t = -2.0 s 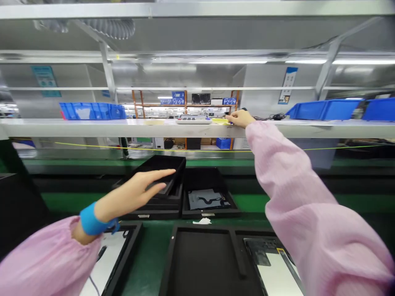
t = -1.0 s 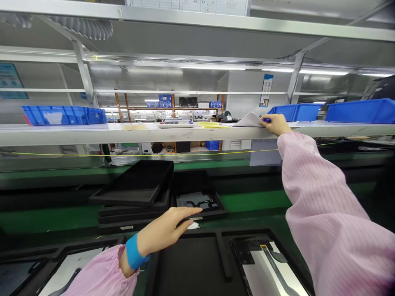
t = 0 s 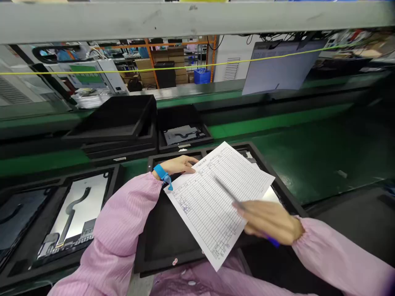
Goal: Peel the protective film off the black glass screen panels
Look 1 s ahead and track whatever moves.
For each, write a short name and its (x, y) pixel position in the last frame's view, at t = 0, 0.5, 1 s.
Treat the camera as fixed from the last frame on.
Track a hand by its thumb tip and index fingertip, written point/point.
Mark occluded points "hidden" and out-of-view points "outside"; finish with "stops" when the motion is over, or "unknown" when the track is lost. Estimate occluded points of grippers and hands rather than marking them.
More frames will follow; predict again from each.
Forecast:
stack of printed report forms: (216, 200) (212, 182) (233, 146)
ballpoint pen with blue cap: (246, 210) (277, 142) (314, 141)
left hand: (198, 174)/(202, 166) (196, 154)/(194, 156) (176, 135)/(164, 121)
right hand: (244, 223)/(238, 222) (255, 140)/(272, 144) (292, 130)/(302, 145)

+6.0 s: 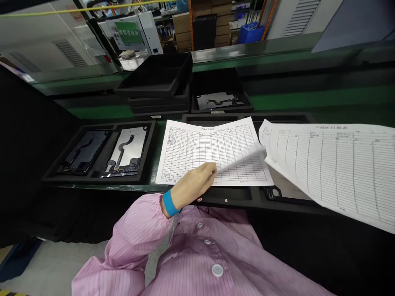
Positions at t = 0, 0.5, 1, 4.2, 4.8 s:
single printed report sheet: (228, 158) (129, 117) (136, 146) (230, 152) (228, 158)
ballpoint pen with blue cap: hidden hidden hidden (165, 112) (161, 103)
left hand: (214, 174)/(215, 176) (131, 161)/(133, 162) (109, 168)/(113, 168) (159, 150)/(158, 136) (155, 151)/(153, 134)

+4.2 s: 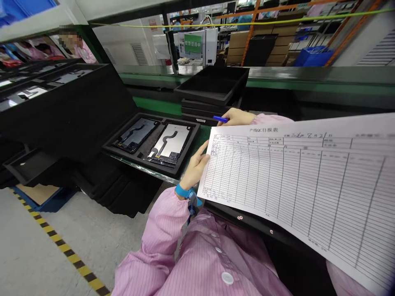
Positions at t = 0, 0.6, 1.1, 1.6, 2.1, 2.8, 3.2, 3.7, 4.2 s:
single printed report sheet: (290, 181) (292, 188) (292, 184) (264, 170) (269, 173) (251, 183) (251, 181) (243, 183) (243, 180)
ballpoint pen with blue cap: (222, 120) (226, 112) (228, 114) (231, 118) (227, 121) (226, 121) (226, 120) (220, 126) (220, 123)
left hand: (212, 155)/(209, 141) (212, 154)/(209, 138) (213, 150)/(209, 133) (211, 150)/(203, 132) (210, 150)/(204, 135) (204, 149)/(206, 136) (203, 149)/(207, 137) (200, 150)/(197, 158) (199, 150)/(197, 158)
right hand: (219, 128)/(219, 128) (219, 125)/(218, 126) (219, 127)/(219, 129) (220, 127)/(223, 128) (220, 128)/(223, 133) (217, 128)/(226, 131) (216, 126)/(226, 131) (219, 130)/(217, 132) (217, 132)/(216, 133)

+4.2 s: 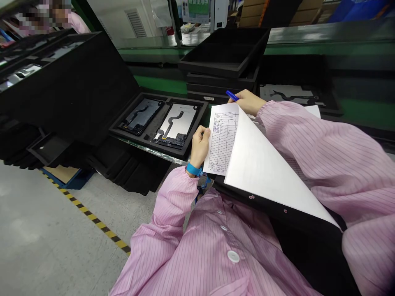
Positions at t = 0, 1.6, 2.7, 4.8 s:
stack of printed report forms: (312, 112) (259, 156) outside (387, 209)
ballpoint pen with blue cap: (233, 96) hidden hidden outside
left hand: (208, 128)/(207, 137) (189, 136)/(171, 112) (346, 186)/(326, 139) (385, 245)/(380, 239)

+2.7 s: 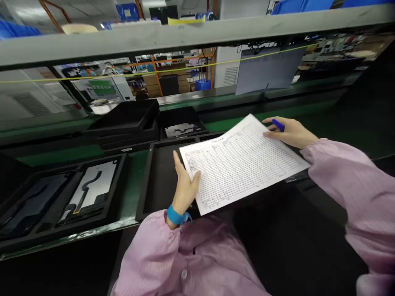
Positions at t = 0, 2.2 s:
stack of printed report forms: (238, 164) (243, 170)
left hand: (198, 172)/(180, 153) (234, 191)/(235, 189)
right hand: (266, 134)/(264, 123) (223, 151)/(223, 151)

